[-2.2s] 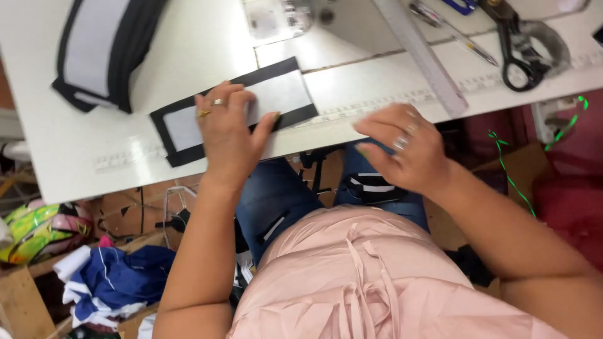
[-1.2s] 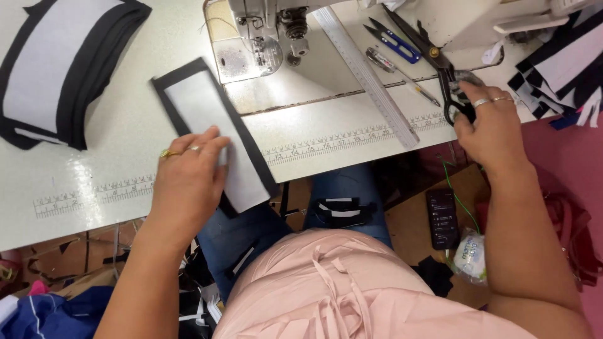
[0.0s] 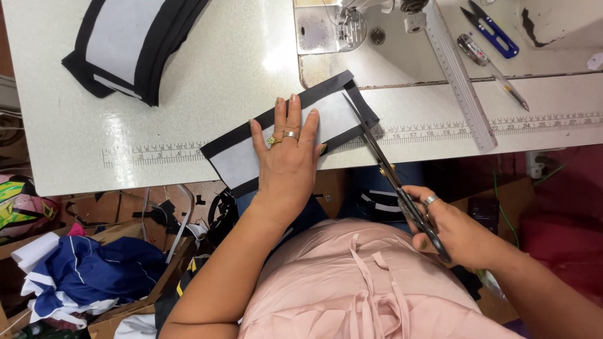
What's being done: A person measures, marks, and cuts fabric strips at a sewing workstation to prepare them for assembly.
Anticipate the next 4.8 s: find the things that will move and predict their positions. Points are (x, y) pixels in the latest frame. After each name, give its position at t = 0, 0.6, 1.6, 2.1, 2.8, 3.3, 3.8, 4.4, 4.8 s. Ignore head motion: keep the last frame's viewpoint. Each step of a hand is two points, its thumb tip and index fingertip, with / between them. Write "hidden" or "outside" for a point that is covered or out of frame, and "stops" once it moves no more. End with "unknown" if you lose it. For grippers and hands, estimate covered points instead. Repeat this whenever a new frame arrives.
black fabric strip with white interfacing: (290, 132) (295, 138) (285, 140) (259, 106) (334, 120) (331, 131) stops
large black tailor scissors: (392, 177) (387, 176) (388, 165) (550, 74) (536, 53) stops
left hand: (317, 143)/(314, 114) (324, 152)/(321, 121) (320, 149)/(317, 115) (408, 225)/(419, 184) (345, 172)/(356, 133) (297, 152)/(302, 147) (296, 142)/(294, 136) stops
right hand: (405, 238)/(403, 189) (396, 225)/(391, 191) (410, 205)/(405, 183) (534, 130)/(561, 87) (376, 165)/(378, 138) (383, 141)/(377, 144) (378, 127)/(375, 125) (343, 161)/(330, 140) (338, 171)/(328, 143)

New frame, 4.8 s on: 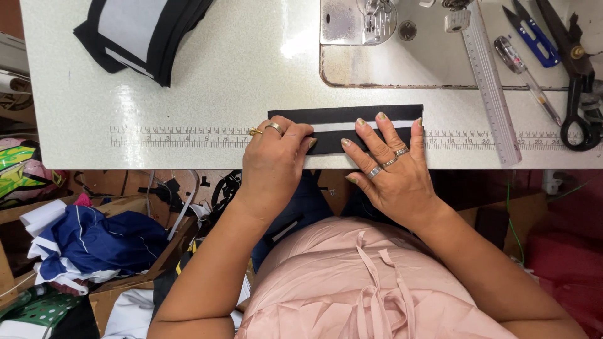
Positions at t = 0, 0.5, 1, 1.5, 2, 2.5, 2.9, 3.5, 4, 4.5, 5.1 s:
black fabric strip with white interfacing: (345, 130) (347, 130) (345, 130) (343, 132) (358, 128) (359, 135) (349, 153) (353, 146) (351, 146) (344, 146) (350, 147)
left hand: (307, 137)/(307, 130) (343, 156)/(346, 135) (344, 199)/(313, 144) (332, 189)/(329, 147) (314, 135)/(330, 102) (323, 127)/(325, 135) (313, 170)/(319, 159) (313, 142)/(310, 137) (313, 143)/(310, 138) (308, 137)/(300, 137) (355, 184)/(349, 140)
right hand: (348, 173)/(341, 142) (351, 170)/(343, 143) (357, 174)/(347, 142) (397, 172)/(400, 140) (384, 142)/(374, 98) (395, 131)/(397, 143) (399, 167)/(392, 164) (400, 140)/(398, 132) (387, 148)/(383, 128) (343, 185)/(335, 150) (343, 183)/(335, 147)

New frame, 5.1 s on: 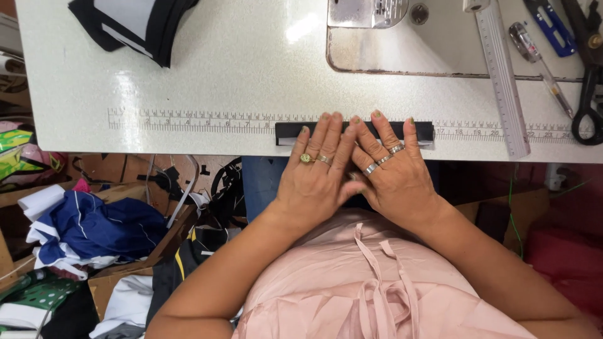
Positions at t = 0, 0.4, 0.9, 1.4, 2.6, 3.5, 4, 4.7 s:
black fabric strip with white interfacing: (354, 135) (354, 133) (351, 130) (354, 133) (358, 129) (267, 67) (268, 84) (317, 86)
metal ruler: (501, 72) (501, 72) (501, 72) (501, 72) (501, 72) (506, 44) (469, 49) (504, 158)
clear ballpoint pen: (541, 70) (541, 70) (541, 70) (541, 70) (541, 70) (524, 70) (516, 69) (577, 175)
left hand: (359, 173)/(354, 127) (342, 182)/(322, 124) (338, 178)/(330, 129) (340, 177)/(330, 129) (341, 143)/(325, 118) (268, 107)/(263, 77) (276, 125)/(280, 91) (325, 121)/(309, 71)
right hand: (346, 172)/(339, 135) (385, 174)/(392, 130) (342, 188)/(344, 137) (379, 184)/(390, 131) (550, 110)/(567, 85) (505, 101)/(526, 79) (498, 100)/(527, 79) (539, 199)/(539, 182)

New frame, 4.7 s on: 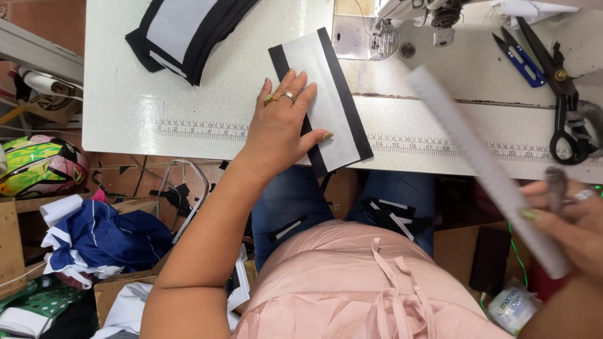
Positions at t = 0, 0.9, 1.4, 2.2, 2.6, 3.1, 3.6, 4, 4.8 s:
black fabric strip with white interfacing: (320, 102) (307, 103) (303, 96) stops
metal ruler: (488, 171) (312, 136) (312, 128) (314, 125) stops
clear ballpoint pen: (556, 188) (348, 164) (351, 103) (356, 103) (359, 100) (406, 80) (336, 47) (330, 46) (373, 135)
left hand: (327, 133)/(314, 89) (310, 133)/(296, 83) (308, 125)/(292, 75) (313, 126)/(295, 74) stops
right hand: (524, 211)/(524, 196) (352, 181)/(338, 159) (345, 134)/(342, 116) (348, 133)/(350, 124) (350, 129)/(353, 120) (356, 90)/(346, 82) (311, 44)/(302, 30) (313, 44)/(303, 35) (349, 132)/(340, 125)

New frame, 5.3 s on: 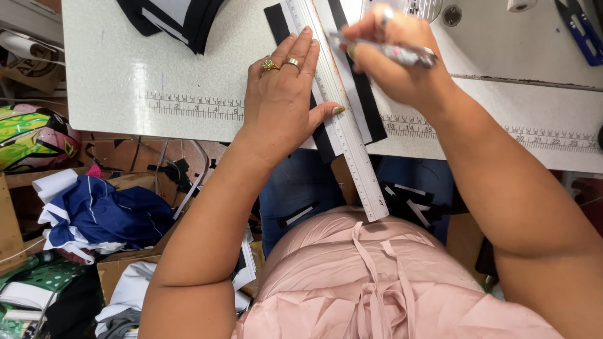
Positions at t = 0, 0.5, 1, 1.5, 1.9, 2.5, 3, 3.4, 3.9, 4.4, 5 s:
black fabric strip with white interfacing: (325, 75) (327, 70) (359, 89) (382, 89) (422, 139) outside outside outside hidden hidden hidden
black fabric strip with white interfacing: hidden hidden hidden hidden hidden outside (318, 91) (307, 95) (315, 107) stops
metal ruler: (336, 105) (339, 105) (532, 95) (553, 68) stops
clear ballpoint pen: (384, 50) (392, 210) (591, 183) (430, 129) (452, 135) (489, 124) (527, 113) (561, 103) (577, 9) (581, 31) (581, 31)
left hand: (336, 108)/(316, 43) (338, 105)/(315, 40) (372, 144)/(350, 83) outside outside outside (335, 99)/(337, 67) (334, 115)/(349, 76) (348, 121)/(367, 99) (364, 122)/(369, 101) (357, 117)/(361, 90)
right hand: (360, 53)/(346, 43) (379, 198)/(365, 158) (555, 175)/(554, 137) (426, 125)/(443, 90) (462, 162)/(455, 143) outside outside (550, 111)/(536, 106) (601, 51)/(562, 39) (565, 123)/(577, 104) outside

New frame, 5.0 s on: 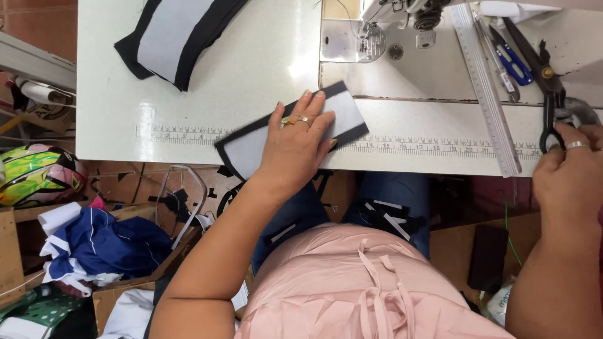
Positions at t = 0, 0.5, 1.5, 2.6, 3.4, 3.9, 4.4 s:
black fabric strip with white interfacing: (292, 132) (320, 132) (322, 131) (331, 141) (296, 110) (308, 126) (346, 137)
large black tailor scissors: (550, 83) (558, 83) (412, 195) (408, 183) (572, 154) (563, 91) (556, 88)
narrow black fabric offcut: hidden hidden hidden (401, 128) (414, 142) hidden hidden
left hand: (328, 140)/(329, 117) (315, 140)/(327, 135) (361, 149)/(356, 109) (370, 168)/(367, 124) (404, 201)/(423, 150) (330, 182)/(332, 141) (331, 158)/(338, 148)
right hand: (565, 151)/(559, 125) (571, 144)/(588, 96) (422, 256)/(419, 213) (404, 234)/(409, 211) (543, 206)/(578, 167) (566, 151)/(571, 115) (373, 166)/(372, 152)

